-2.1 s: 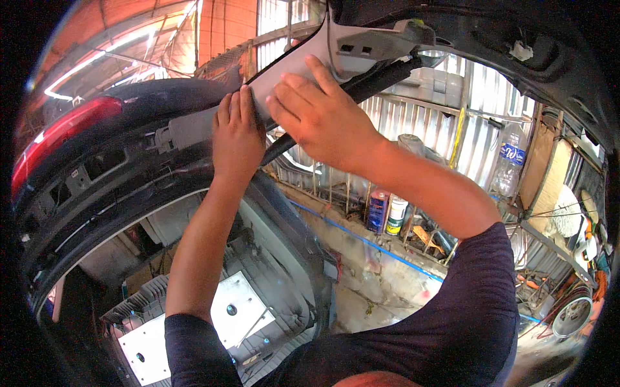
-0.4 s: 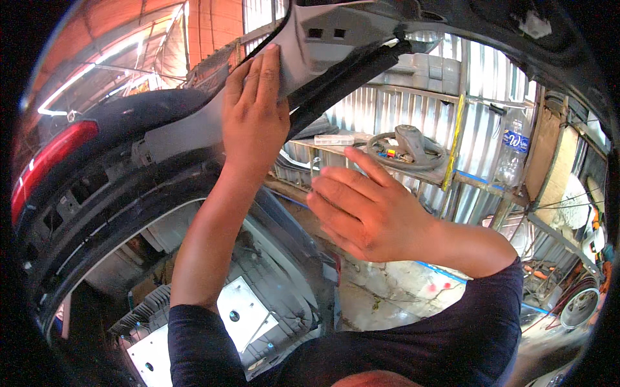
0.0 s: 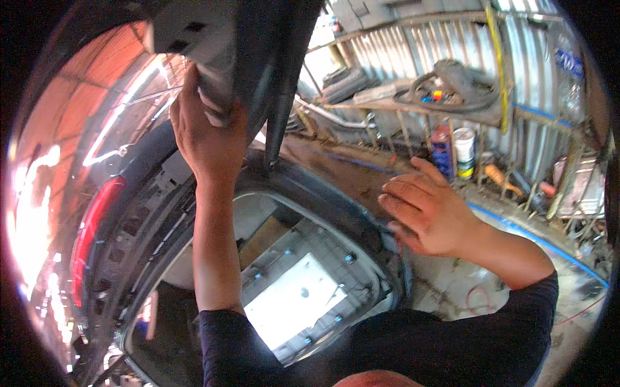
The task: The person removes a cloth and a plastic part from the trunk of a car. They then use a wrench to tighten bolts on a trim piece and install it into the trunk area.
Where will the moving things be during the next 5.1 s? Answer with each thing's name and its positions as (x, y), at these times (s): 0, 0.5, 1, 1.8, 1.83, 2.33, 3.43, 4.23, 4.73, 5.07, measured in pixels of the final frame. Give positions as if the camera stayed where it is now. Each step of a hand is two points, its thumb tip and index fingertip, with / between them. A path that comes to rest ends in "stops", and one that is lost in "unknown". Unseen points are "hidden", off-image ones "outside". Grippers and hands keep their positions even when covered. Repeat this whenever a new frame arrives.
large gray trim panel with white pad: (286, 305) (286, 305) (286, 305) (286, 305) (286, 305) (286, 305) (244, 332) (251, 333) (254, 298) (254, 298)
left hand: (234, 102)/(192, 66) (231, 159)/(204, 135) (220, 163)/(198, 136) (252, 346)/(239, 335) (252, 352)/(240, 341) outside (275, 369)/(271, 365) (262, 356)/(264, 350) (306, 352)/(305, 347) (319, 337)/(317, 336)
right hand: (399, 228)/(389, 203) (437, 243)/(434, 223) (420, 252)/(413, 236) (393, 317)/(387, 309) (391, 322)/(385, 313) (362, 358)/(364, 348) (335, 322)/(331, 324) (323, 312)/(328, 305) (336, 294)/(337, 293) (332, 295)/(330, 292)

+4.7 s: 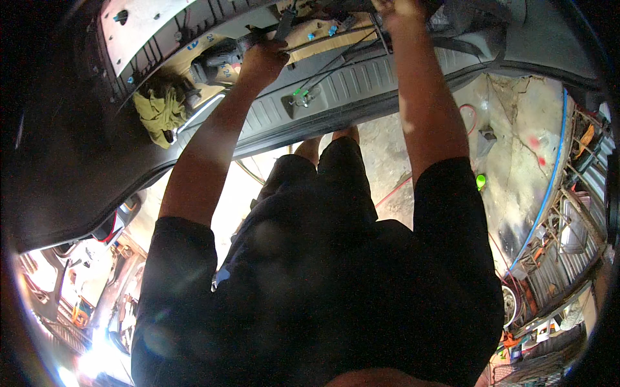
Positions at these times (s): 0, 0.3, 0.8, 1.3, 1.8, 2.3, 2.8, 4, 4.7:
left hand: (287, 55)/(285, 45) (318, 33)/(309, 30) (313, 35)/(301, 35) (312, 122)/(316, 116) unknown
right hand: outside outside (383, 25)/(387, 18) (309, 128)/(315, 112) unknown

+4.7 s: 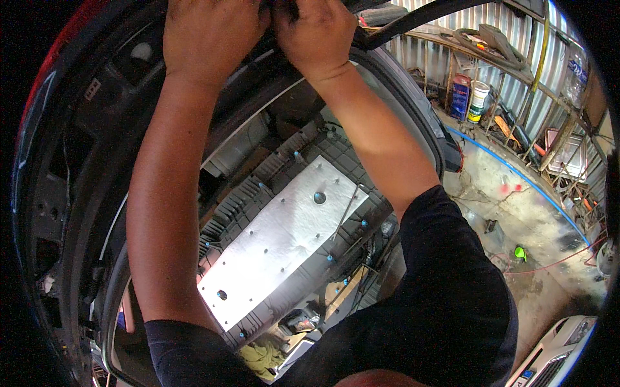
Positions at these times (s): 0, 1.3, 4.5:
left hand: outside outside (257, 264)/(252, 243)
right hand: outside outside (374, 152)/(376, 144)

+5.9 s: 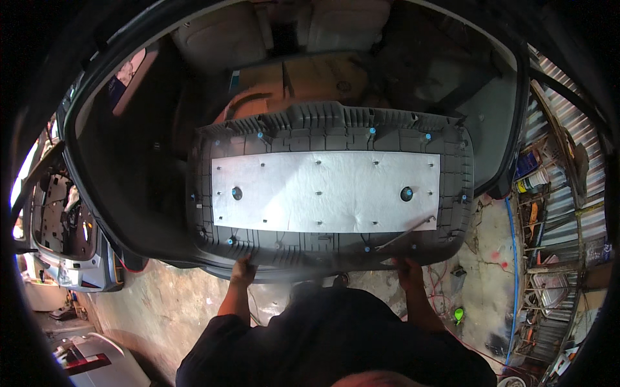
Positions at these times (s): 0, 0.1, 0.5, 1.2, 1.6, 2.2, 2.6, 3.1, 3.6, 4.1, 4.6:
large gray trim panel with white pad: (321, 191) (324, 190) (327, 193) (332, 198) (285, 187) (239, 192) (244, 191) (261, 190) (246, 193) (245, 193) (237, 195)
narrow curved gray trim piece: (254, 95) (254, 95) (254, 95) (221, 103) (212, 98) (150, 86) (148, 95) (148, 95) (153, 93) (148, 92) (149, 89)
left hand: (247, 253)/(251, 250) (252, 251)/(255, 249) (234, 236)/(232, 233) (207, 123)/(204, 127) (204, 122)/(205, 126) (149, 113)/(152, 113) (172, 141)/(150, 134) (174, 139)/(171, 139) (168, 140)/(159, 134) (154, 129)/(149, 127) (155, 131)/(150, 127)
right hand: (405, 259)/(403, 249) (405, 254)/(401, 248) (410, 247)/(401, 246) (400, 259)/(407, 259) (320, 167)/(324, 155) (215, 133)/(201, 123) (213, 127)/(198, 125) (154, 111)/(171, 99) (154, 116)/(156, 119) (150, 118)/(152, 119) (157, 113)/(157, 116)

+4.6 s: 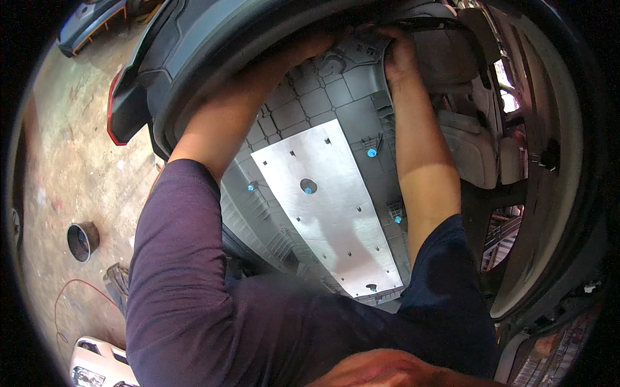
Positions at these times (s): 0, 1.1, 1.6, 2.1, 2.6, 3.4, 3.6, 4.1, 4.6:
narrow curved gray trim piece: (426, 22) (424, 30) (426, 31) (417, 29) (416, 28) (417, 25) (413, 29) (413, 35) (409, 36)
left hand: (354, 30)/(348, 13) (346, 77)/(333, 51) (353, 76)/(339, 51) (353, 75)/(336, 57) (354, 72)/(341, 64) (354, 71)/(336, 54) (361, 69)/(355, 32) (360, 71)/(378, 32) (370, 71)/(386, 33)
right hand: (380, 28)/(371, 24) (382, 28)/(375, 25) (386, 22)/(373, 19) (384, 26)/(376, 23) (392, 32)/(386, 28) (386, 27)/(378, 23) (384, 25)/(377, 23) (379, 51)/(375, 44) (379, 67)/(374, 50)

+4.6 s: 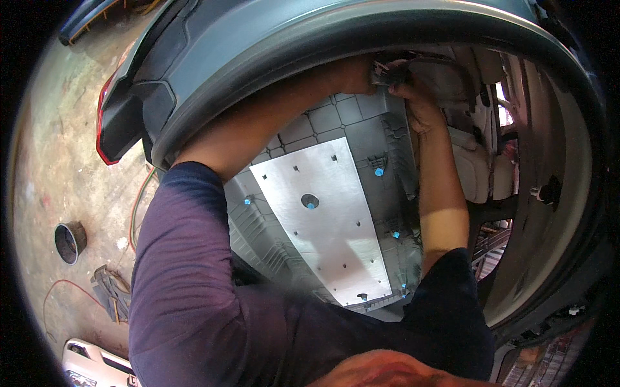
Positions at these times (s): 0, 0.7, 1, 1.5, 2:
narrow curved gray trim piece: (426, 59) (428, 61) (423, 63) (402, 166) outside
left hand: (382, 89)/(402, 52) (367, 85)/(386, 50) (361, 87)/(374, 53) (315, 219)/(333, 177) outside
right hand: (393, 87)/(388, 68) (396, 91)/(387, 77) (388, 84)/(397, 72) (402, 186)/(451, 169) (442, 286)/(494, 299)

